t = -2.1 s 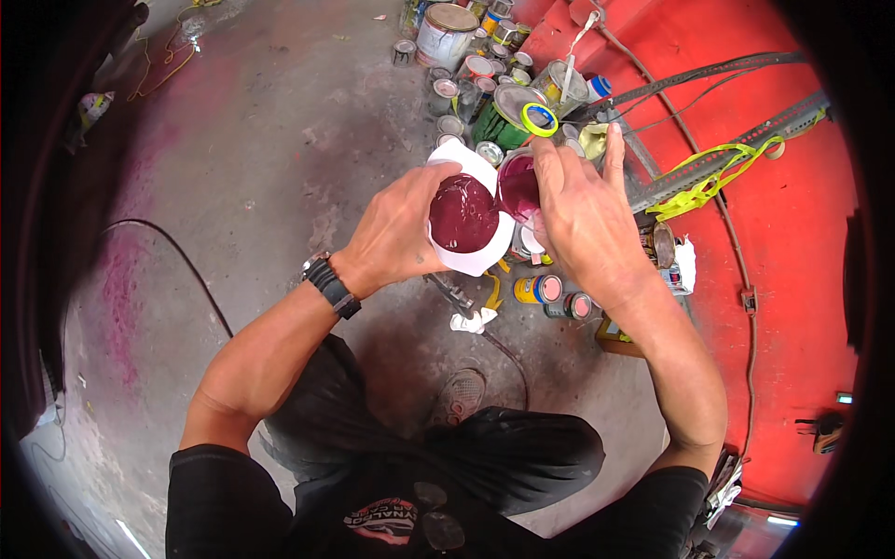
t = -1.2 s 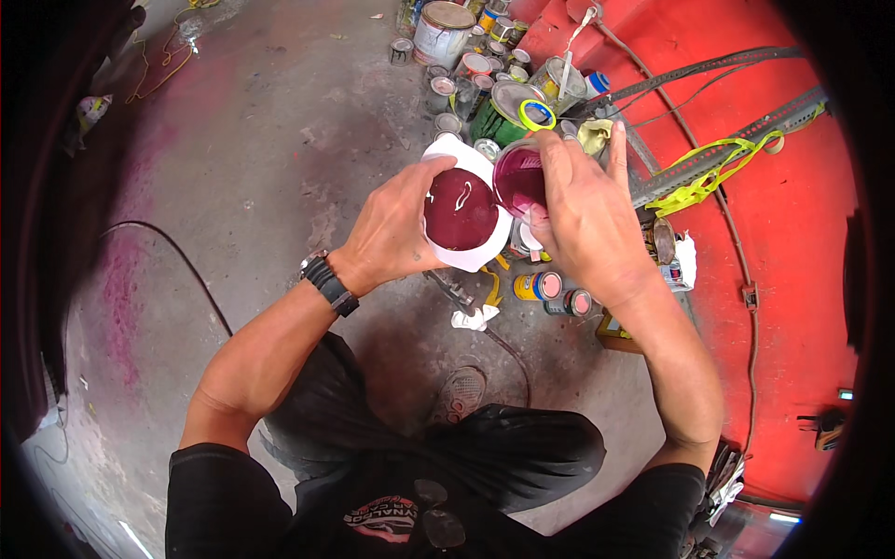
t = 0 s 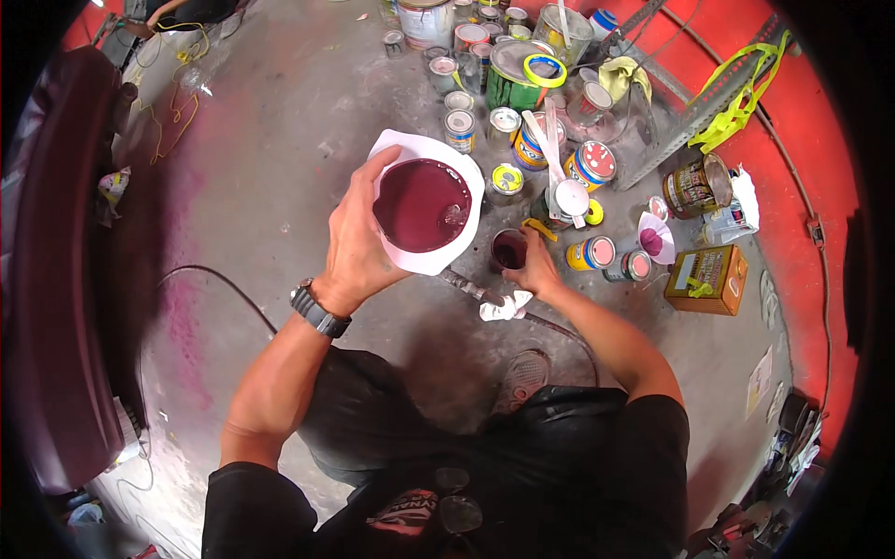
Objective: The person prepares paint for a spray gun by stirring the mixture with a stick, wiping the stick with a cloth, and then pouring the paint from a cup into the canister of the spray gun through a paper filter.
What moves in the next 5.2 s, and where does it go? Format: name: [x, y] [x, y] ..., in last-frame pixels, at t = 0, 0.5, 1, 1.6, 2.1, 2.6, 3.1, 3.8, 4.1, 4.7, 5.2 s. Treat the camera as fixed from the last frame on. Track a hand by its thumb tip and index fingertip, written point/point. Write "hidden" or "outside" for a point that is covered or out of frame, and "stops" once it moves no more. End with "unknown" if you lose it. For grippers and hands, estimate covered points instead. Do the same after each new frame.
white paper cone filter: [424, 204] [429, 203] [452, 210] [484, 222] [493, 274] [469, 300] [458, 308] [583, 283] [576, 291] [581, 286] [582, 283]
metal spray gun with canister: [457, 281] [462, 281] [480, 290] [505, 306] [514, 335] [491, 347] [506, 350] [570, 356] [572, 355] [578, 353] [578, 349]
left hand: [444, 236]/[397, 145] [451, 235]/[402, 142] [469, 246]/[422, 147] [496, 267]/[443, 151] [459, 267]/[436, 206] [439, 270]/[434, 261] [396, 265]/[417, 255] [565, 318]/[557, 323] [525, 314]/[529, 316] [517, 278]/[486, 235] [524, 265]/[498, 230]
right hand: [504, 270]/[526, 219] [516, 275]/[526, 238] [457, 304]/[464, 262] [478, 309]/[476, 283] [490, 338]/[489, 313] [477, 350]/[477, 320] [487, 354]/[486, 322] [544, 342]/[547, 325] [546, 340]/[549, 324] [551, 333]/[554, 317] [559, 332]/[561, 318]

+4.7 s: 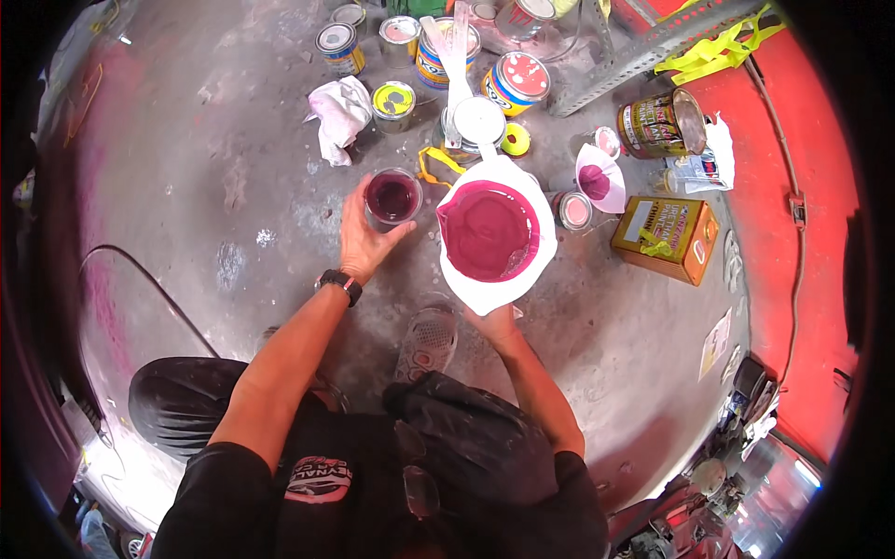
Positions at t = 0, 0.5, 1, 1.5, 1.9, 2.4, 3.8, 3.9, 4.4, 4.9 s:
clear plastic paint cup: [393, 198] [392, 191] [409, 200] [412, 205] [412, 206] [409, 206] [403, 209] stops
white paper cone filter: [495, 233] [496, 230] [502, 222] [505, 219] [504, 219] [495, 218] [480, 212] [480, 212] [473, 214] [464, 213]
metal spray gun with canister: [489, 317] [489, 312] [501, 301] [509, 298] [514, 299] [513, 294] [522, 266] stops
left hand: [411, 222]/[369, 172] [415, 208]/[380, 165] [426, 227]/[401, 163] [432, 231]/[409, 166] [432, 230]/[411, 168] [432, 231]/[411, 168] [424, 236]/[406, 176] stops
right hand: [456, 291]/[458, 271] [466, 290]/[468, 273] [477, 289]/[481, 270] [488, 291]/[497, 267] [494, 292]/[504, 270] [495, 293]/[509, 263] [516, 301]/[527, 263] [517, 301]/[527, 263] [523, 302]/[531, 264] [532, 308]/[533, 264]

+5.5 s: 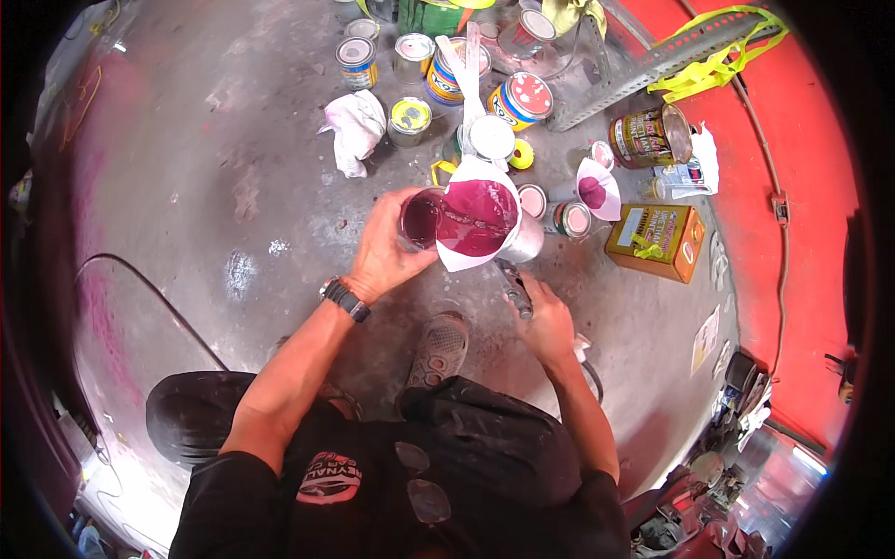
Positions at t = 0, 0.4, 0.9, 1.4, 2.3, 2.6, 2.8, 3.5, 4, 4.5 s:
clear plastic paint cup: [420, 221] [409, 216] [398, 194] [399, 181] hidden hidden hidden [401, 185] stops
white paper cone filter: [477, 217] [481, 229] [466, 240] [464, 234] [439, 210] [440, 202] [445, 192] [389, 155] stops
metal spray gun with canister: [513, 266] [490, 301] [487, 310] [479, 306] [453, 261] [450, 257] [452, 248] [457, 252] [458, 249] [465, 246]
left hand: [440, 244]/[423, 191] [430, 242]/[404, 188] [413, 212]/[380, 169] [415, 203]/[371, 161] [443, 242]/[437, 251] [446, 238]/[438, 244] [447, 228]/[439, 235] [384, 184]/[375, 194] [390, 189]/[379, 199] [389, 193]/[379, 203]
right hand: [517, 302]/[525, 271] [461, 294]/[466, 273] [456, 296]/[463, 277] [451, 295]/[461, 272] [448, 280]/[457, 251] [442, 280]/[453, 251] [444, 279]/[454, 251] [455, 290]/[464, 268] [454, 287]/[459, 271] [459, 282]/[468, 271]

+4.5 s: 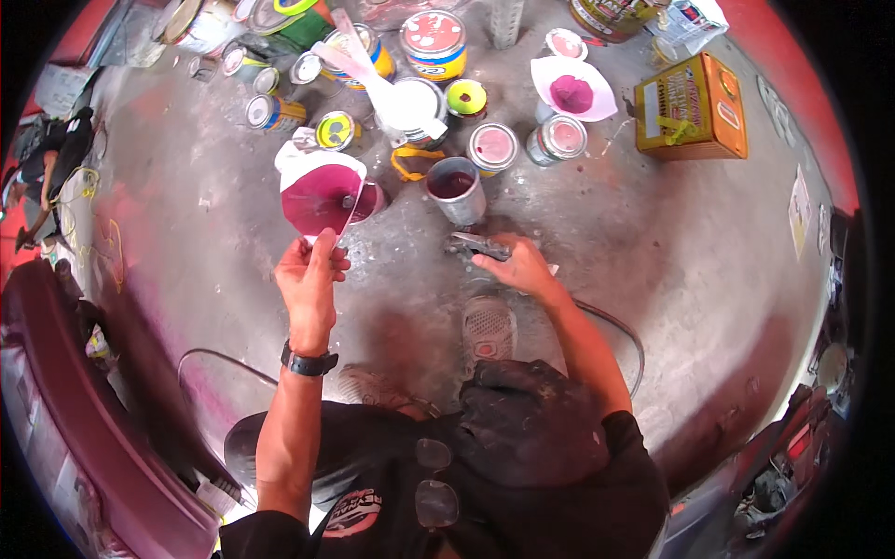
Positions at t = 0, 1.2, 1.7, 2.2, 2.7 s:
white paper cone filter: [322, 194] [570, 81] stops
metal spray gun with canister: [466, 219] [476, 236] [471, 223] stops
left hand: [327, 226]/[329, 237] [478, 149]/[472, 156] [263, 343]/[265, 302] [329, 533]/[287, 488] outside
right hand: [475, 259]/[489, 241] [489, 271]/[509, 229] [583, 378]/[571, 302] [465, 521]/[506, 465] outside/[447, 522]

